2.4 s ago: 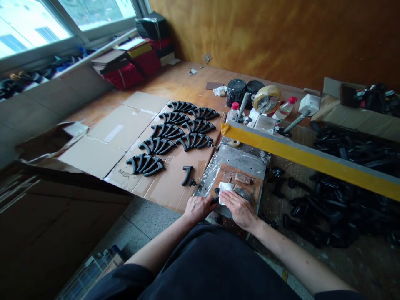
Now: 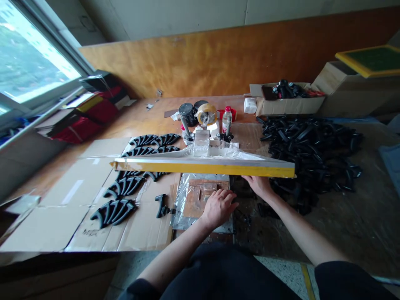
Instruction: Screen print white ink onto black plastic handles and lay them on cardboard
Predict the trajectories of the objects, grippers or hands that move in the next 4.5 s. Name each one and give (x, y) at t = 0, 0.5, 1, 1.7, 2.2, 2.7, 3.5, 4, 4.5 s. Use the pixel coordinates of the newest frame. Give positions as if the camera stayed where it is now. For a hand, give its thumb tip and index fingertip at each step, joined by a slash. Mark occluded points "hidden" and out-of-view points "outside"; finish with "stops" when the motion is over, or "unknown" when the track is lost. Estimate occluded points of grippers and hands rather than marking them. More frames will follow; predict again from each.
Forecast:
screen printing frame with yellow edge: (205, 163) (205, 163) (202, 195) (206, 196) (209, 197) (231, 159) (214, 157) (214, 157) (220, 196)
ink-covered squeegee: (201, 143) (201, 143) (201, 143) (204, 204) (202, 192) (199, 140) stops
black plastic handle: hidden (199, 196) hidden hidden hidden (188, 199) (153, 208) (129, 215) (129, 215)
black plastic handle: hidden hidden hidden hidden hidden hidden (249, 191) (202, 195) hidden
left hand: (236, 204)/(236, 197) (172, 183)/(176, 179) (156, 182)/(172, 182) (183, 201)/(184, 192) (182, 201)/(183, 192) (151, 160)/(166, 155) unknown
right hand: (244, 175)/(239, 170) (207, 197)/(200, 194) (240, 162)/(238, 163) (212, 200)/(209, 204) (201, 196)/(199, 193) (239, 159)/(239, 161) (264, 187)/(259, 188) (212, 195)/(203, 191) (241, 174)/(236, 170)

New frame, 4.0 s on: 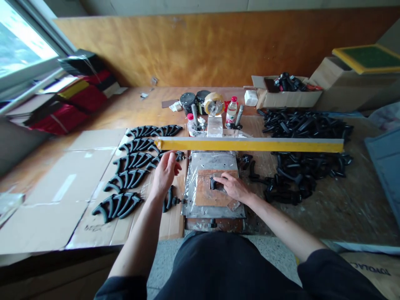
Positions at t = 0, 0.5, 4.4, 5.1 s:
screen printing frame with yellow edge: (241, 143) (228, 185) (227, 185) (223, 184)
ink-covered squeegee: (215, 127) (215, 127) (215, 127) (221, 191)
black plastic handle: (217, 183) hidden (150, 204) (150, 204)
left hand: (173, 156)/(178, 155) (191, 186)/(194, 180) (191, 187)/(191, 179) (197, 191)/(195, 183)
right hand: (225, 183)/(216, 180) (254, 162)/(247, 159) (252, 161)/(250, 157) (225, 189)/(223, 191)

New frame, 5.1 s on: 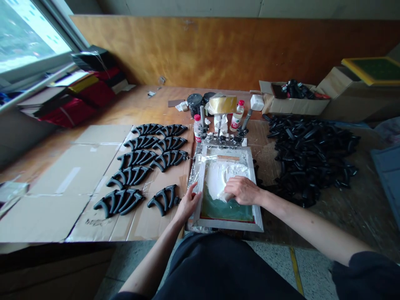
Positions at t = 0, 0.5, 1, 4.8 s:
screen printing frame with yellow edge: (226, 187) (228, 188) (253, 146) (241, 152)
ink-covered squeegee: (226, 194) (220, 168) (221, 131) (221, 131)
clear solvent bottle with pink cap: (198, 127) (198, 127) (198, 127) (183, 185)
left hand: (200, 192)/(198, 184) (199, 190)/(196, 182) (186, 148)/(195, 143) (190, 191)/(186, 182)
right hand: (229, 192)/(227, 195) (218, 175)/(215, 167) (240, 171)/(242, 171) (259, 181)/(257, 178)

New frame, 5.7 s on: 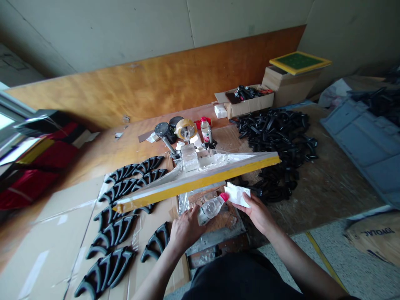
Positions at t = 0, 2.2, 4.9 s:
white wiping cloth: (238, 194) hidden (221, 149)
clear solvent bottle with pink cap: (210, 208) (166, 158) (166, 158)
left hand: (203, 223)/(200, 212) (190, 215)/(188, 211) unknown
right hand: (245, 194)/(238, 190) (223, 200)/(221, 195) (273, 147)/(277, 148)

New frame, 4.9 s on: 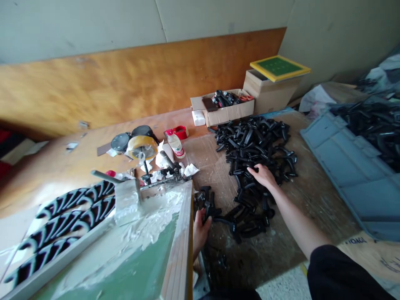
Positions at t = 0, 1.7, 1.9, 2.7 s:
screen printing frame with yellow edge: (119, 250) (108, 271) outside (167, 261)
ink-covered squeegee: (128, 203) (128, 203) (128, 203) (155, 296)
right hand: (249, 168)/(255, 167) (180, 250)/(175, 247) unknown

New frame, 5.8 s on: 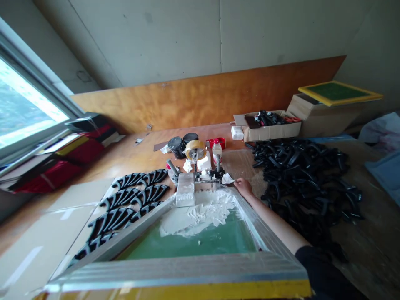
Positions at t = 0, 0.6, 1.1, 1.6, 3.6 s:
white wiping cloth: (227, 178) (204, 220) (166, 287) (165, 285) (228, 180)
black plastic handle: hidden (177, 291) outside outside hidden

